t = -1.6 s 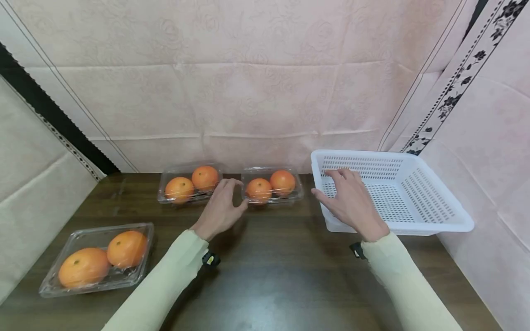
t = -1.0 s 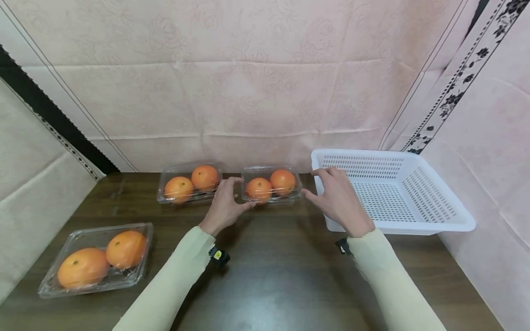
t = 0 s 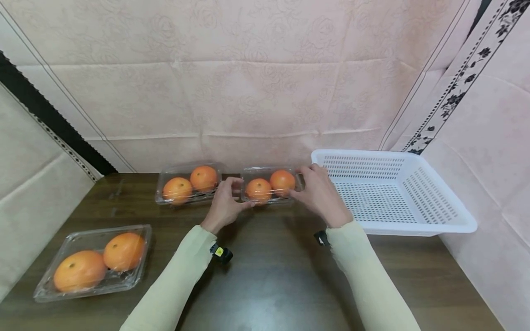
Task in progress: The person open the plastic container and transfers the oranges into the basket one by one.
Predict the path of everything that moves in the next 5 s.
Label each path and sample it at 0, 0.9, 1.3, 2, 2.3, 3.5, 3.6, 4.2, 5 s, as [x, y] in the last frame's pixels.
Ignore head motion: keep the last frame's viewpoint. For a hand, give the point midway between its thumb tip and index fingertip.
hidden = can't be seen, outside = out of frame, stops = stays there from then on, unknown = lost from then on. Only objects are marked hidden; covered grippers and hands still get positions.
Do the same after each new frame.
right hand: [289, 184] [277, 185] stops

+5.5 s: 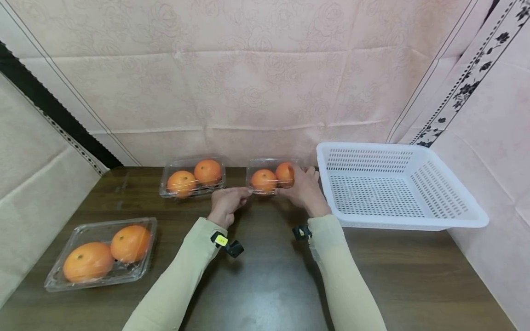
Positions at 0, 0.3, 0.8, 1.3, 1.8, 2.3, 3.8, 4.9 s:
right hand: [281, 179] [280, 179] [279, 179] [279, 179] [278, 178] [281, 176] [290, 153] [274, 170]

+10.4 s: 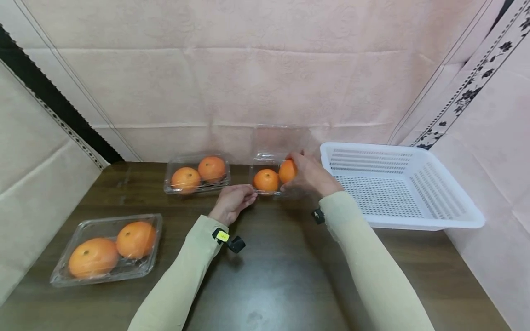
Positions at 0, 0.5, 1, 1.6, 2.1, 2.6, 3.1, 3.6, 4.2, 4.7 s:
orange: [287, 171] [292, 169] [295, 167] [301, 167] [305, 169] [311, 168] [314, 170] [320, 172] [325, 171] [331, 172]
right hand: [281, 176] [281, 174] [287, 170] [294, 170] [298, 171] [306, 170] [307, 173] [313, 175] [318, 175] [324, 176]

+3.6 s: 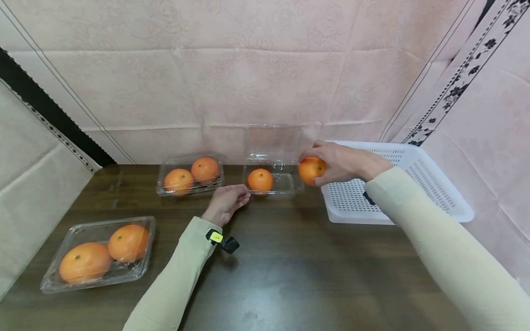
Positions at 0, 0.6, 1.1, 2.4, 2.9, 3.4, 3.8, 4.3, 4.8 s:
orange: [312, 170] [317, 169] [323, 170] [346, 179] [350, 183] [352, 190] [349, 193] [345, 195] [343, 197]
right hand: [305, 173] [310, 173] [317, 175] [340, 185] [345, 191] [345, 196] [343, 200] [340, 201] [336, 205]

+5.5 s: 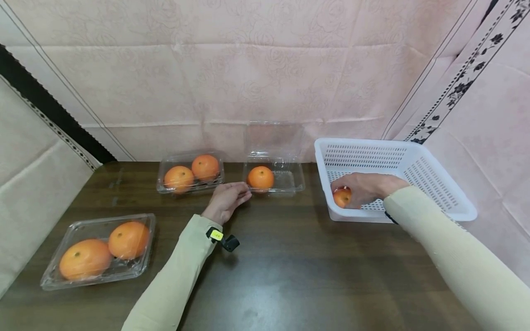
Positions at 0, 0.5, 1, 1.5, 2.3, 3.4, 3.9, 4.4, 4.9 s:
right hand: [337, 206] [335, 203] [336, 204] [339, 205] [339, 204] [334, 186] [325, 180] [315, 176] [306, 175]

